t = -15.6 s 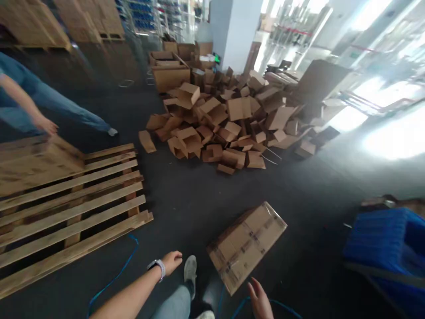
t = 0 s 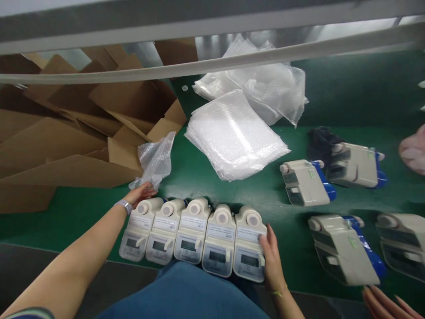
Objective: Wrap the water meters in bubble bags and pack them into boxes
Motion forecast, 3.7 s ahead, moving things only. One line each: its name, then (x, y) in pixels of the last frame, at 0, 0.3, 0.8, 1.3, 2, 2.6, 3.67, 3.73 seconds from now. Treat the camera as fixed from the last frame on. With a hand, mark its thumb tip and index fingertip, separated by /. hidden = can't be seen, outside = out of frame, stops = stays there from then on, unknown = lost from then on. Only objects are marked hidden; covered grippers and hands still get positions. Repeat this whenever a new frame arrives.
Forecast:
white and blue water meter: (165, 232) (165, 232) (165, 232) (165, 232) (158, 242) stops
white and blue water meter: (193, 230) (193, 230) (192, 231) (184, 239) (184, 248) (188, 245) (189, 240) (189, 240)
white and blue water meter: (220, 239) (220, 239) (220, 239) (220, 239) (216, 248) (220, 247) stops
white and blue water meter: (250, 244) (249, 248) (249, 248) (249, 248) (249, 248) (249, 250) (250, 236) (248, 235)
clear bubble bag: (155, 161) (171, 155) (174, 161) stops
left hand: (154, 180)/(156, 187) (153, 173)/(159, 167) (129, 264)/(139, 237) (121, 263)/(137, 244) (132, 277)/(153, 241) (178, 272)/(191, 242) (118, 247)/(118, 228) (117, 242)/(121, 228)
right hand: (263, 234)/(267, 225) (230, 275)/(259, 252) (183, 261)/(177, 233) (174, 268)/(176, 236) (211, 285)/(211, 257) (232, 297)/(231, 260) (270, 269)/(263, 245) (267, 264)/(256, 244)

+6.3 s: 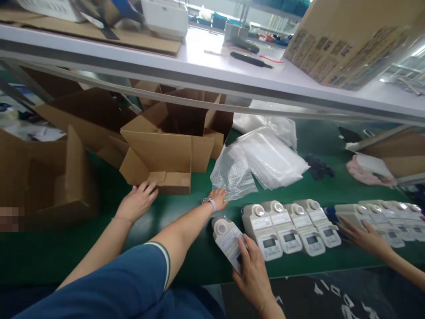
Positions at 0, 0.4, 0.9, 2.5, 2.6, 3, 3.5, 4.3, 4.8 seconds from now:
white and blue water meter: (230, 242) (229, 238) (235, 258) (202, 233) (200, 234) (203, 229) (208, 218) (157, 176) (137, 187)
clear bubble bag: (227, 178) (216, 186) (213, 207) (193, 260) (193, 260) (196, 252) (205, 222) (156, 175) (137, 187)
small open cardboard box: (159, 164) (159, 164) (159, 164) (159, 164) (159, 164) (159, 164) (159, 164) (170, 164) (124, 170)
right hand: (237, 263)/(238, 238) (233, 255)/(235, 230) (241, 278)/(252, 249) (198, 293)/(202, 270) outside/(205, 305) (211, 226)/(209, 221) (223, 223)/(228, 202) (171, 185)/(161, 169) (141, 198)/(149, 188)

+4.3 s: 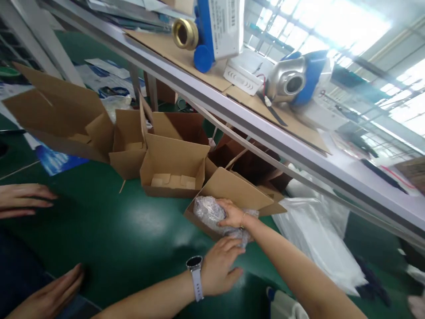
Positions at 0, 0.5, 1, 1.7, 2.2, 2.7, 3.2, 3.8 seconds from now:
white and blue water meter: (216, 215) (210, 232) (259, 286) stops
white and blue water meter: (286, 307) (286, 307) outside (264, 317) outside hidden hidden outside
clear bubble bag: (220, 218) (214, 235) (259, 287) stops
clear bubble bag: hidden hidden (317, 238) (317, 238) (317, 238) (314, 235) (306, 225) (180, 230)
small open cardboard box: (226, 204) (175, 178) (146, 163) stops
right hand: (220, 227)/(215, 202) (200, 236)/(204, 224) outside outside outside (269, 302)/(267, 278) unknown

